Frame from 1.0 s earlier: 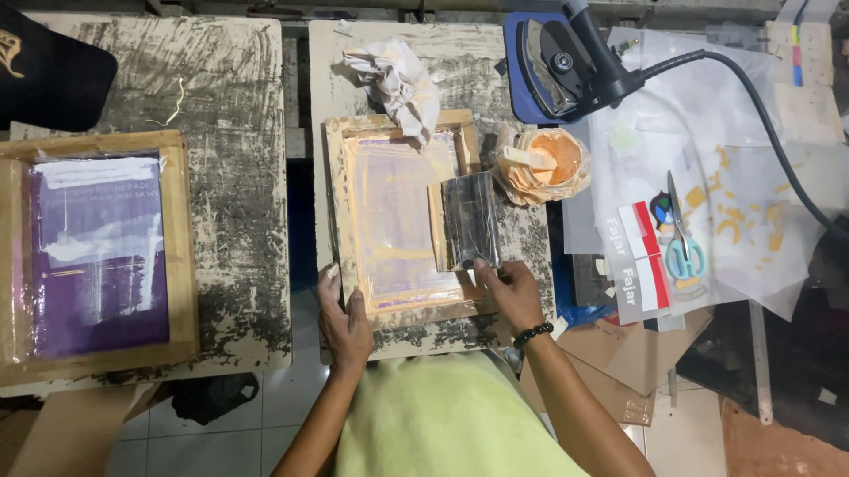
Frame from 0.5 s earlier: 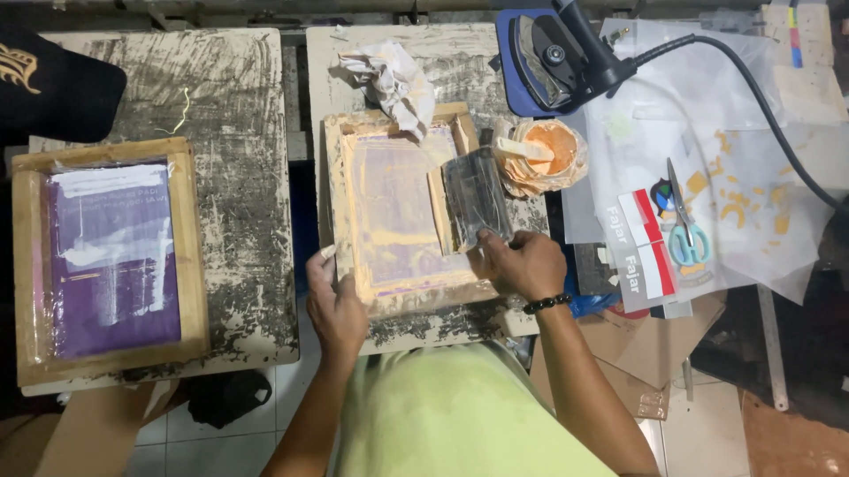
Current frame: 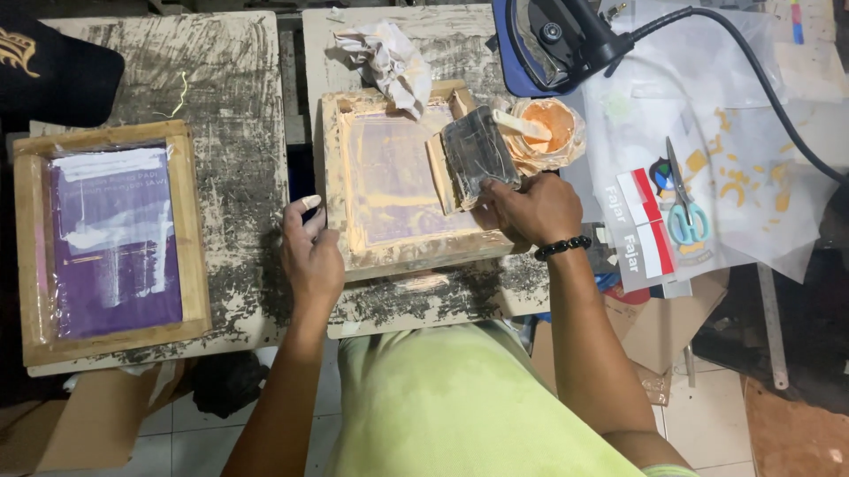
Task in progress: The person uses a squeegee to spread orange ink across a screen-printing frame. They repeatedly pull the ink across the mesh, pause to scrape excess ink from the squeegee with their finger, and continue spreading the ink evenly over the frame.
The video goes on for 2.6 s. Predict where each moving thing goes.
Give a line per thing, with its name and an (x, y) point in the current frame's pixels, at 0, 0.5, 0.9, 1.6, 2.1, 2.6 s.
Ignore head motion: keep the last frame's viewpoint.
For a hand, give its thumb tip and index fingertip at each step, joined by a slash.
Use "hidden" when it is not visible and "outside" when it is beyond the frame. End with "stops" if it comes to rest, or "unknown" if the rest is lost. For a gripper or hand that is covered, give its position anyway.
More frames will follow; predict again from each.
wooden screen-printing frame with orange ink: (411, 179) (407, 197) (411, 199) (410, 195) stops
squeegee with metal handle: (472, 160) (464, 193) (466, 199) (430, 154) (412, 171) (416, 146)
left hand: (333, 241)/(320, 201) (351, 270)/(337, 240) (349, 266)/(336, 247) (363, 262)/(336, 243) stops
right hand: (487, 189)/(510, 208) (479, 230)/(500, 257) (475, 226)/(504, 218) (441, 179)/(451, 155) (423, 177)/(414, 168) (425, 139)/(421, 146)

